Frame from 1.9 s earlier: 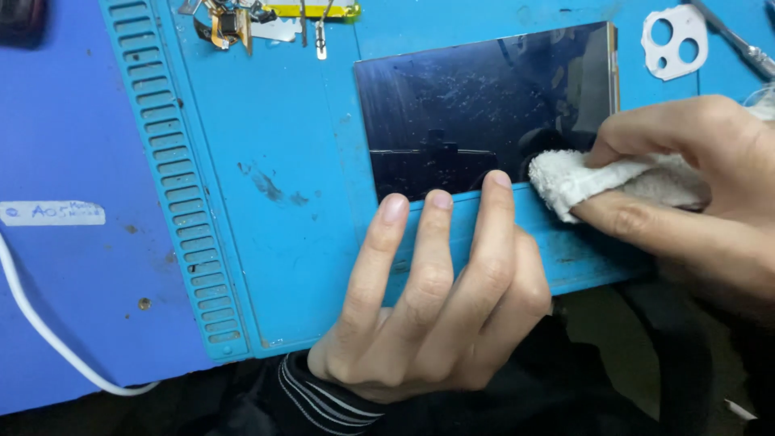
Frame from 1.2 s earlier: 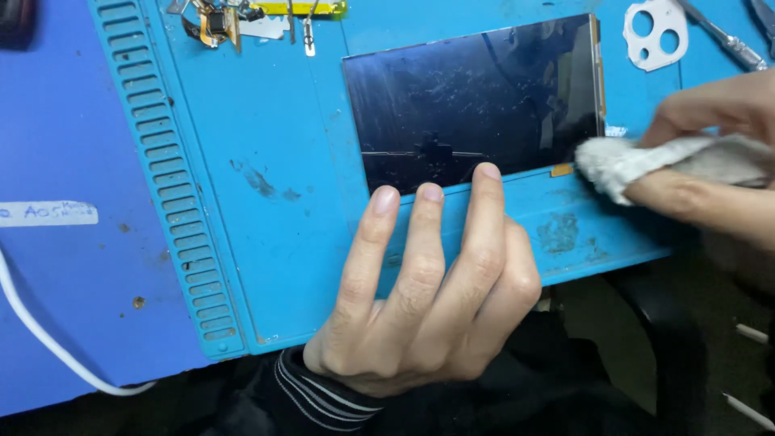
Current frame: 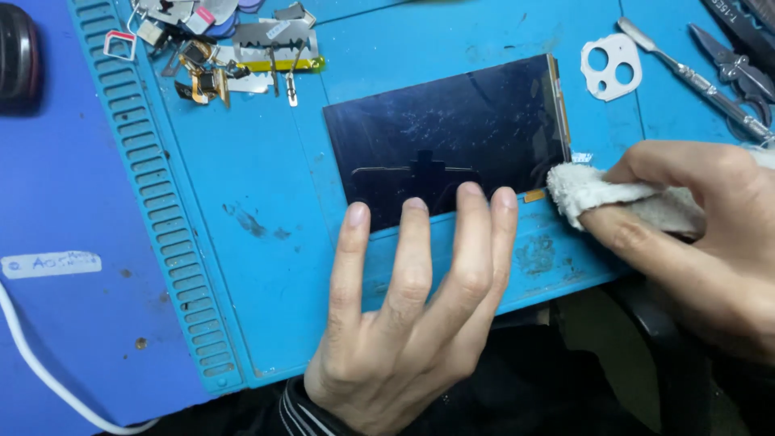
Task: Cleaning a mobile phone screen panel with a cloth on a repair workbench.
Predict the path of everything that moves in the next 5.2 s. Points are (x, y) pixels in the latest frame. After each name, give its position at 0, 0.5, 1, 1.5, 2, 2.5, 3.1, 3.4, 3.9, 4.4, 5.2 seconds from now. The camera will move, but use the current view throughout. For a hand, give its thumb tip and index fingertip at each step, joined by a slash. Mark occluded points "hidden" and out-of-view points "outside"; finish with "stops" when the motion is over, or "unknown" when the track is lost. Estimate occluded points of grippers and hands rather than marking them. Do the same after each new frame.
white cleaning cloth: (605, 194) (589, 158) (569, 188) (543, 166) (552, 114) (563, 194) (596, 192) (580, 165) (580, 98) (603, 191) (572, 97)
left hand: (486, 229)/(508, 190) (511, 237)/(523, 194) (507, 230)/(525, 203) (510, 211)/(531, 206) (511, 216)/(531, 209) (513, 228)/(535, 222) (512, 247)/(533, 195) (507, 237)/(522, 188) (513, 232)/(525, 190) (508, 237)/(521, 198) (504, 232)/(516, 198)
right hand: (595, 226)/(608, 201) (599, 214)/(603, 164) (591, 227)/(570, 200) (545, 193)/(552, 143) (588, 173)/(537, 142) (557, 209)/(572, 165) (661, 252)/(593, 174) (635, 222)/(571, 152) (634, 193)/(569, 112) (646, 226)/(582, 188) (648, 168)/(560, 107)

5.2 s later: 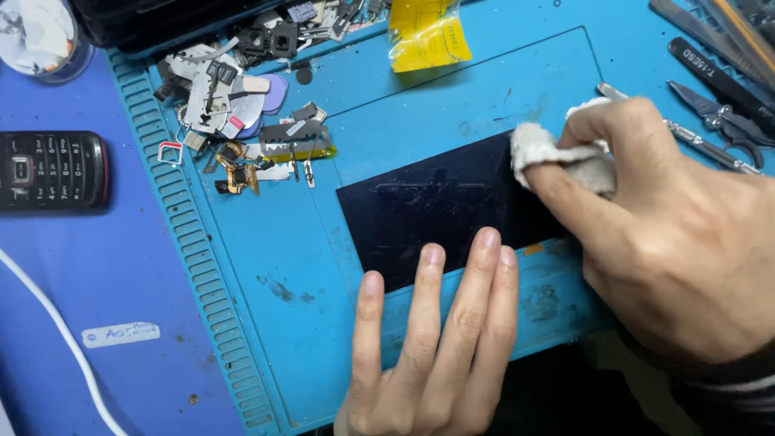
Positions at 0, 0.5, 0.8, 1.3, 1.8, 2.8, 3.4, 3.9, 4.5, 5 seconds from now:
white cleaning cloth: (552, 154) (585, 220) (581, 225) (561, 172) (563, 186) (569, 183) (571, 189) (576, 203) (583, 205) (577, 188)
right hand: (624, 212)/(542, 164) (641, 261)/(565, 211) (636, 268)/(560, 209) (619, 217)/(551, 175) (621, 233)/(560, 186) (608, 211)/(553, 172) (613, 219)/(555, 172) (617, 220)/(561, 176) (618, 225)/(559, 187) (604, 209)/(552, 167)

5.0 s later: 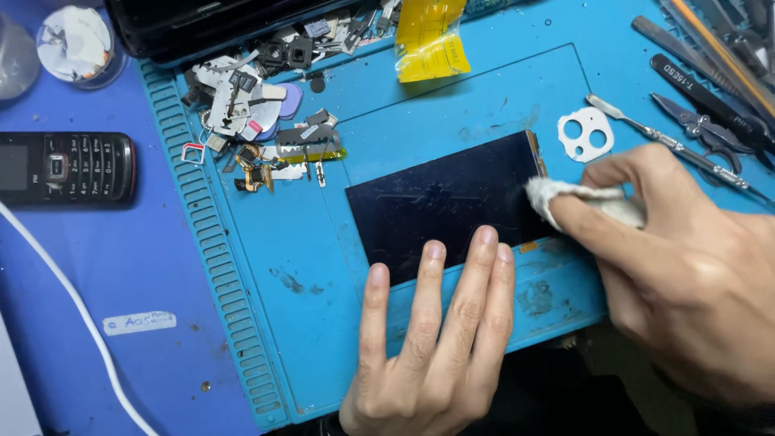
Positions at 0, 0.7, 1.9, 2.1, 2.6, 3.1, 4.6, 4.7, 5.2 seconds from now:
white cleaning cloth: (573, 197) (577, 210) (568, 177) (575, 174) (560, 180) (559, 189) (551, 201) (566, 211) (554, 171)
left hand: (500, 282)/(505, 248) (501, 277)/(505, 243) (499, 281)/(507, 245) (501, 286)/(516, 254) (503, 257)/(515, 252) (504, 251)/(511, 248) (502, 263)/(512, 259) (506, 271)/(518, 264) (502, 293)/(514, 248)
right hand: (599, 216)/(549, 178) (610, 242)/(556, 206) (603, 223)/(549, 176) (615, 235)/(557, 176) (562, 202)/(571, 172) (567, 211)/(556, 179) (583, 225)/(553, 191) (572, 233)/(572, 198) (611, 215)/(550, 173)

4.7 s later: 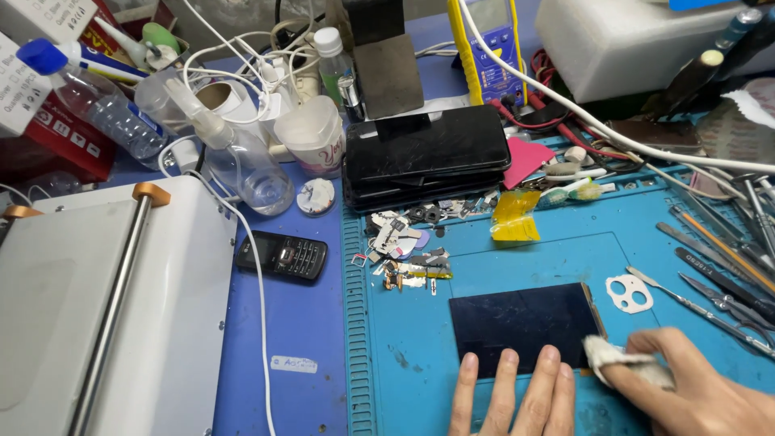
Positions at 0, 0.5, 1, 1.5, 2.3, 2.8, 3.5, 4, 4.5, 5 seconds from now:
white cleaning cloth: (618, 360) (593, 316) (611, 343) (601, 344) (587, 313) (595, 360) (591, 368) (644, 425) outside outside
left hand: (558, 377)/(565, 367) (554, 388)/(561, 354) (554, 379)/(558, 348) (550, 374)/(554, 347) (547, 376)/(551, 346) (546, 379)/(551, 351) (550, 379)/(554, 352) (552, 383)/(561, 359) (558, 399)/(566, 371) (551, 395)/(567, 366)
right hand: (625, 379)/(623, 350) (637, 349)/(588, 313) (647, 367)/(589, 329) (633, 358)/(576, 321) (619, 340)/(572, 312) (622, 363)/(569, 329) (627, 391)/(580, 355) outside/(634, 434) outside (732, 342)/(704, 320)

